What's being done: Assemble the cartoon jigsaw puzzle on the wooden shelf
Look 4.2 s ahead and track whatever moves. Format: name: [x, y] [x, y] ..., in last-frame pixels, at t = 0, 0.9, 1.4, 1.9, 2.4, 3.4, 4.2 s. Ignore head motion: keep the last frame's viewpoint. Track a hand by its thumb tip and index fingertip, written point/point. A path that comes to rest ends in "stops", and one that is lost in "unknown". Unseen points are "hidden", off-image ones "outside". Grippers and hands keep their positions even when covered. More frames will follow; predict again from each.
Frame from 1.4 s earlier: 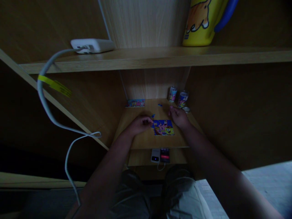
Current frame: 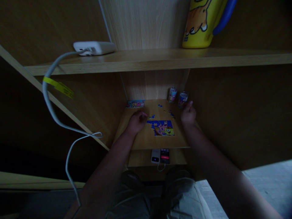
left hand: [145, 118]/[148, 117] [145, 117]/[147, 117] [149, 118]/[152, 119] [147, 117]/[150, 117] [150, 117]/[150, 113] [148, 116]/[148, 117] [143, 116]/[141, 117]
right hand: [191, 101]/[181, 105] [191, 102]/[181, 104] [188, 102]/[178, 110] [177, 104]/[173, 116] [173, 107]/[169, 115] [171, 108]/[168, 116] [171, 108]/[168, 117]

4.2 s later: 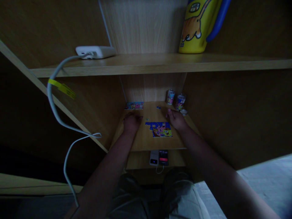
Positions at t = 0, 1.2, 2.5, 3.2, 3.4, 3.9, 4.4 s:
small blue jigsaw piece: hidden [143, 117] [151, 126] stops
left hand: [141, 118]/[139, 119] [142, 117]/[145, 115] [153, 124]/[154, 125] stops

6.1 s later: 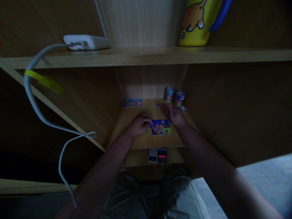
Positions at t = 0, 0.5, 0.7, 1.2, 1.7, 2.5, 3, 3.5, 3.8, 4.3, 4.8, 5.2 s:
blue patterned jigsaw piece: [156, 105] [156, 105] [156, 105] [156, 105] [156, 104] [151, 112] [147, 117] hidden hidden hidden [144, 121] [145, 120]
dark blue jigsaw piece: [158, 105] [158, 105] [158, 105] [158, 105] [158, 105] [158, 105] [158, 105] [158, 105] [158, 105] [147, 113] [143, 112] [143, 112]
left hand: [149, 123]/[153, 125] [151, 125]/[153, 127] [154, 128]/[157, 127] [157, 123]/[157, 115] [158, 112]/[158, 107] [150, 107]/[151, 108] [138, 114]/[142, 111] [146, 115]/[149, 111] [147, 112]/[152, 108] [144, 116]/[148, 116] [142, 119]/[145, 118] [145, 122]/[145, 121]
right hand: [170, 105]/[168, 115] [188, 100]/[178, 108] [180, 101]/[174, 108] [180, 101]/[173, 107] [178, 101]/[172, 110] [177, 100]/[172, 111] [177, 101]/[173, 112] stops

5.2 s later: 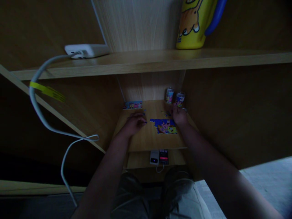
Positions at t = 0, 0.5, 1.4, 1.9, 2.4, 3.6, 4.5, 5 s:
blue patterned jigsaw piece: [146, 122] [147, 124] [146, 122] [145, 121] [145, 122] [152, 121] stops
left hand: [145, 124]/[146, 123] [136, 116]/[138, 115] [140, 118]/[142, 117] [143, 121]/[145, 122] [144, 120]/[145, 121] [151, 123]/[151, 123] [152, 124]/[152, 123] [142, 116]/[145, 115]

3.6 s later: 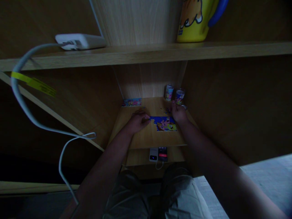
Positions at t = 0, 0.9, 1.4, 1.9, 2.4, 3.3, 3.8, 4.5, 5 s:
dark blue jigsaw piece: [143, 112] [143, 112] [143, 112] [143, 112] [136, 117] [147, 117] [150, 116] [150, 115] [148, 116]
left hand: [150, 121]/[150, 120] [151, 121]/[151, 120] [140, 113]/[144, 112] [133, 115]/[133, 115] [137, 119]/[135, 119] [149, 118]/[149, 118] [151, 118]/[149, 117] [150, 116]/[149, 115] [147, 117]/[149, 117]
right hand: [173, 100]/[170, 111] [173, 100]/[170, 112] [173, 100]/[170, 112] [174, 100]/[170, 112] [174, 100]/[170, 111] [173, 101]/[170, 111] [155, 117]/[155, 115] [153, 118]/[152, 116] [155, 115]/[156, 115]

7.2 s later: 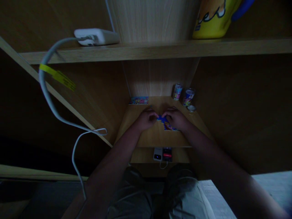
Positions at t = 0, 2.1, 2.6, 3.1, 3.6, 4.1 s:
right hand: [166, 115]/[161, 118] [183, 107]/[179, 108] stops

